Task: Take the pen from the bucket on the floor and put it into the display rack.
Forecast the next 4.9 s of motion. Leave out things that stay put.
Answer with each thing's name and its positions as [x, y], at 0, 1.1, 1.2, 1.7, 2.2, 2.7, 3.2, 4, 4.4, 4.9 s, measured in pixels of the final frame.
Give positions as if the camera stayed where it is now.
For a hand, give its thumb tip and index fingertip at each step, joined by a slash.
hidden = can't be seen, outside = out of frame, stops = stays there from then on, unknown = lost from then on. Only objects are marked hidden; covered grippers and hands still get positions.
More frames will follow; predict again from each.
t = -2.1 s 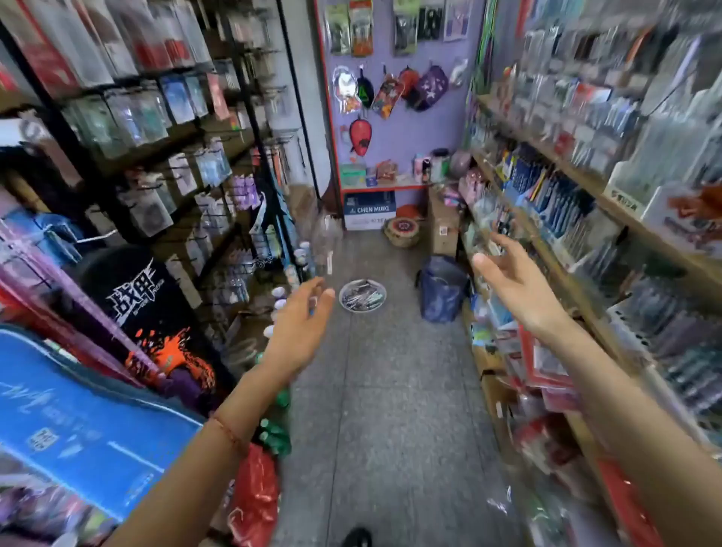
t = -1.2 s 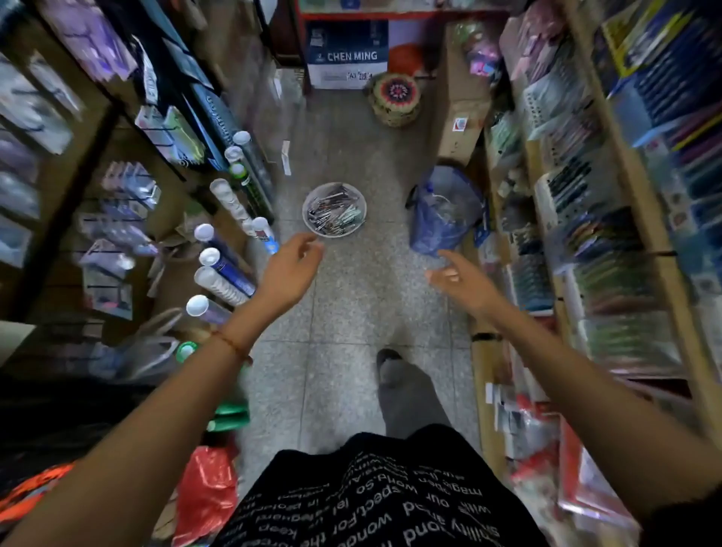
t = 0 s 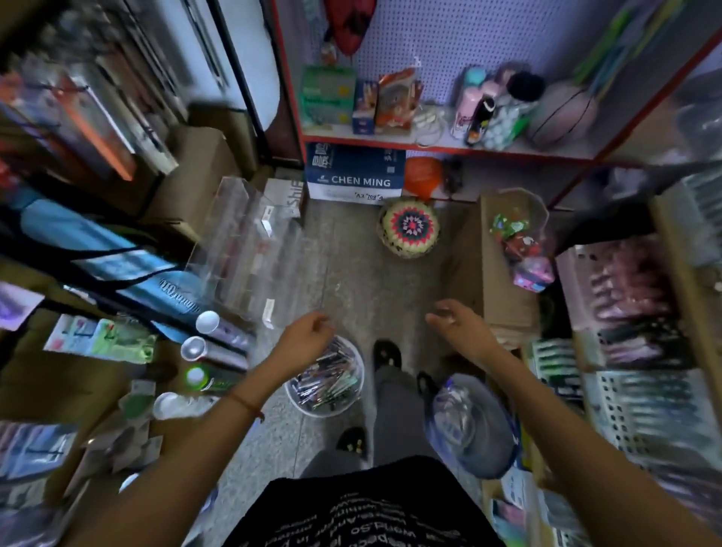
round white basin of pens: [326, 377] [326, 377] [326, 377] [326, 377] [326, 377] [327, 367] [333, 353] [342, 329] stops
left hand: [328, 323]/[328, 314] [249, 126]/[248, 138] [243, 128]/[243, 140] [244, 189]/[253, 188] [341, 330]/[343, 334] [350, 339]/[346, 345] [355, 328]/[353, 333] [337, 317]/[332, 321] [333, 319]/[333, 322] [321, 314]/[328, 312]
right hand: [426, 316]/[435, 306] [297, 82]/[309, 93] [278, 77]/[295, 90] [241, 152]/[238, 159] [309, 301]/[305, 307] [325, 329]/[323, 339] [329, 321]/[328, 328] [333, 316]/[334, 313] [329, 317]/[328, 318] [324, 305]/[321, 306]

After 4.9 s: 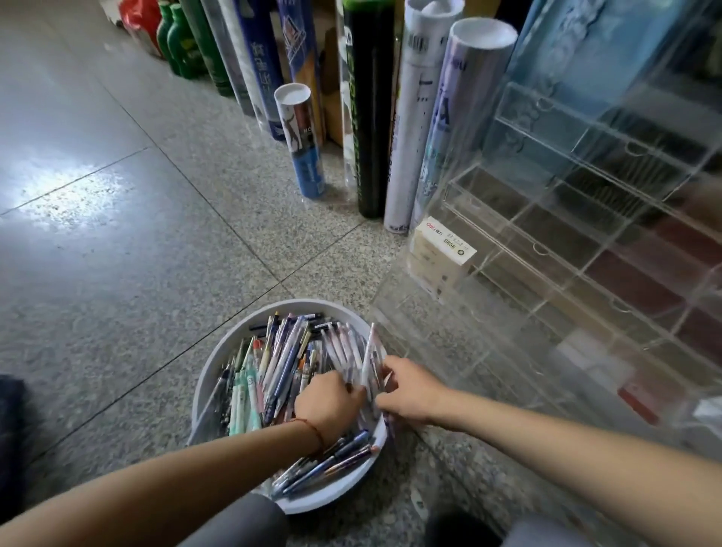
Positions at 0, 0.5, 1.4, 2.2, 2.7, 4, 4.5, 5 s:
purple patterned pen: [380, 404] [653, 74] outside outside outside outside stops
purple patterned pen: [352, 389] outside outside outside outside outside outside outside
left hand: [358, 376]/[349, 396] outside/[567, 55] outside outside outside outside outside outside
right hand: [374, 401]/[374, 389] [623, 45]/outside outside outside outside outside outside outside

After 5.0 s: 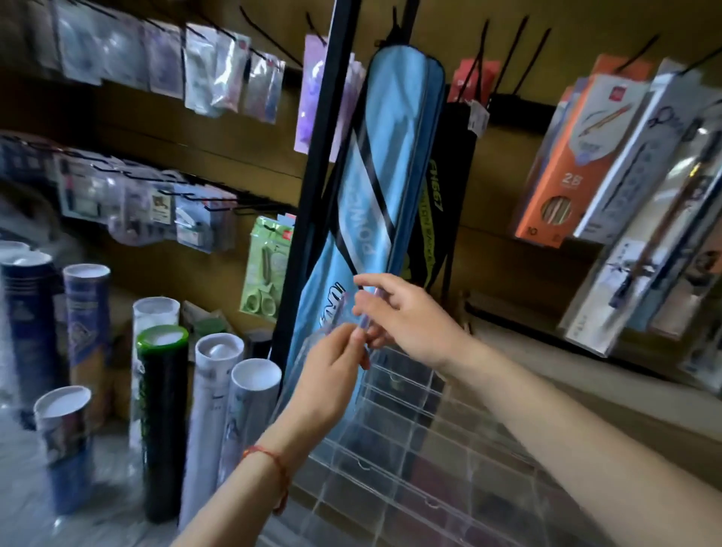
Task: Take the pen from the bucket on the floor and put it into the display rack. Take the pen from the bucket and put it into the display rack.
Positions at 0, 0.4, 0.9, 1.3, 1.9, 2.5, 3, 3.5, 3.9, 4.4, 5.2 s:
purple patterned pen: [330, 325] [331, 324] [333, 323] [327, 329] [323, 341] [316, 350] stops
purple patterned pen: [362, 325] [371, 258] [339, 320] [332, 324] [331, 337] [324, 346] stops
left hand: [355, 327]/[370, 355] [314, 293]/[327, 282] [318, 309]/[327, 312] [318, 308]/[323, 314] [319, 308]/[323, 311] [321, 306]/[324, 309] [319, 306]/[323, 309] [313, 309]/[324, 305] [263, 330]/[271, 317] outside outside
right hand: [357, 294]/[349, 281] [405, 212]/[398, 207] [355, 290]/[348, 283] [347, 284]/[347, 279] [334, 311]/[338, 309] [326, 303]/[329, 309] [336, 314]/[338, 319] [327, 308]/[341, 317] [361, 280]/[358, 295] outside outside

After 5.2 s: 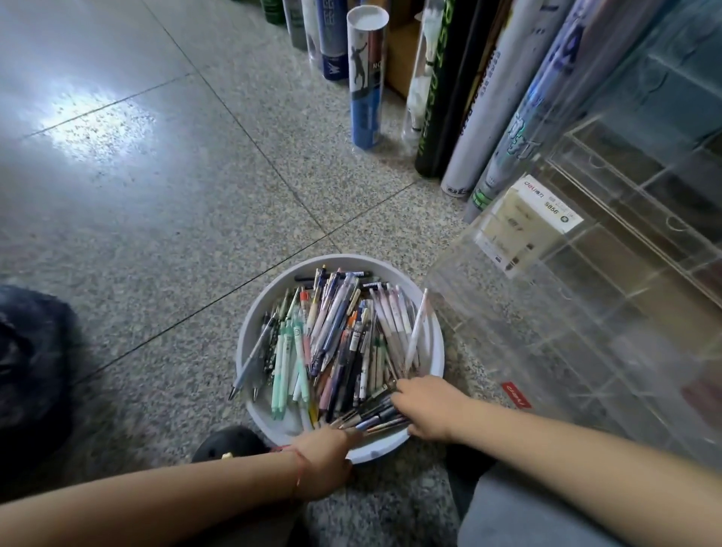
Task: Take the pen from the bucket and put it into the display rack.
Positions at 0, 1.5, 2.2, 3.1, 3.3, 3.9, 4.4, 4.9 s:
purple patterned pen: hidden hidden hidden [398, 359] [395, 359] [432, 248] hidden outside
purple patterned pen: hidden hidden hidden hidden [367, 300] [419, 195] outside outside
left hand: [345, 453]/[365, 426] [350, 368]/[343, 378] [361, 353]/[358, 368] [368, 305]/[369, 313] [372, 290]/[383, 309] [443, 206]/[443, 223] outside outside
right hand: [409, 416]/[400, 395] [390, 375]/[385, 388] [383, 389]/[395, 399] [395, 322]/[404, 309] [390, 320]/[396, 320] [452, 204]/[458, 178] unknown

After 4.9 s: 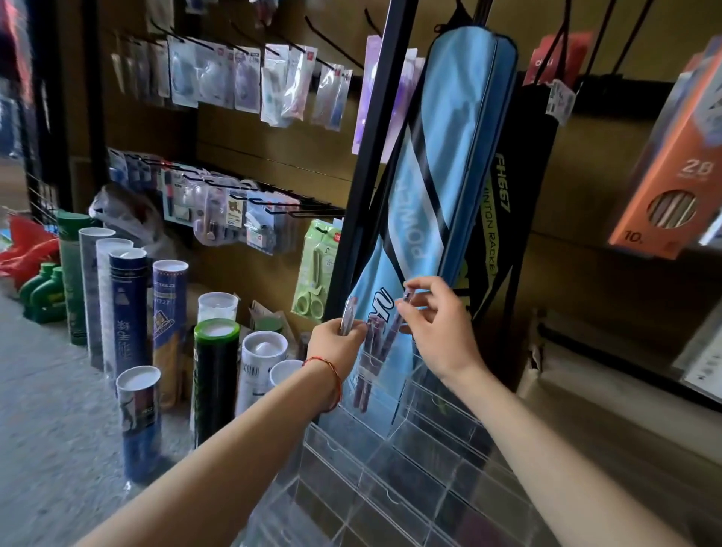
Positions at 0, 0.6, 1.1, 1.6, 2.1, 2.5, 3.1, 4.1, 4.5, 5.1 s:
purple patterned pen: [394, 330] [381, 360] [376, 367] [382, 370] stops
purple patterned pen: [347, 320] [341, 322] [343, 321] [357, 313] [414, 314] [443, 309] [394, 361] [389, 376] stops
left hand: [363, 319]/[367, 324] [363, 320]/[365, 331] [364, 319]/[366, 328] [351, 312]/[365, 326] [368, 294]/[379, 291] [361, 320]/[371, 304] [360, 323]/[368, 302] [358, 331]/[365, 304] [351, 334]/[365, 304] [347, 339]/[366, 306]
right hand: [398, 298]/[402, 284] [376, 319]/[385, 311] [383, 329]/[386, 330] [391, 299]/[384, 305] [431, 277]/[424, 284] [457, 275]/[459, 271] [395, 305]/[405, 312] [389, 335]/[383, 335] [392, 335]/[386, 342] [393, 332]/[384, 347]

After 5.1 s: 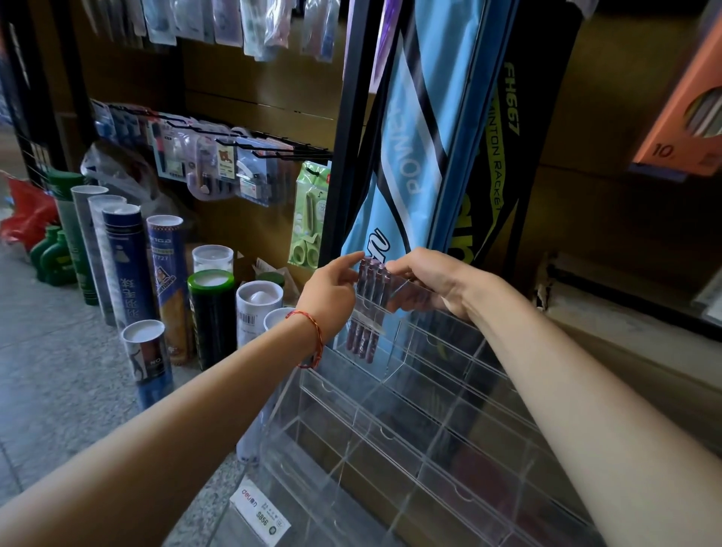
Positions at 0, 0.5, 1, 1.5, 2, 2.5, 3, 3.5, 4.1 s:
left hand: [339, 281]/[359, 248] [348, 289]/[348, 240] [102, 487]/[121, 434] outside outside outside outside outside outside
right hand: [386, 271]/[376, 287] [382, 265]/[390, 290] [109, 449]/[90, 453] outside outside outside outside outside outside

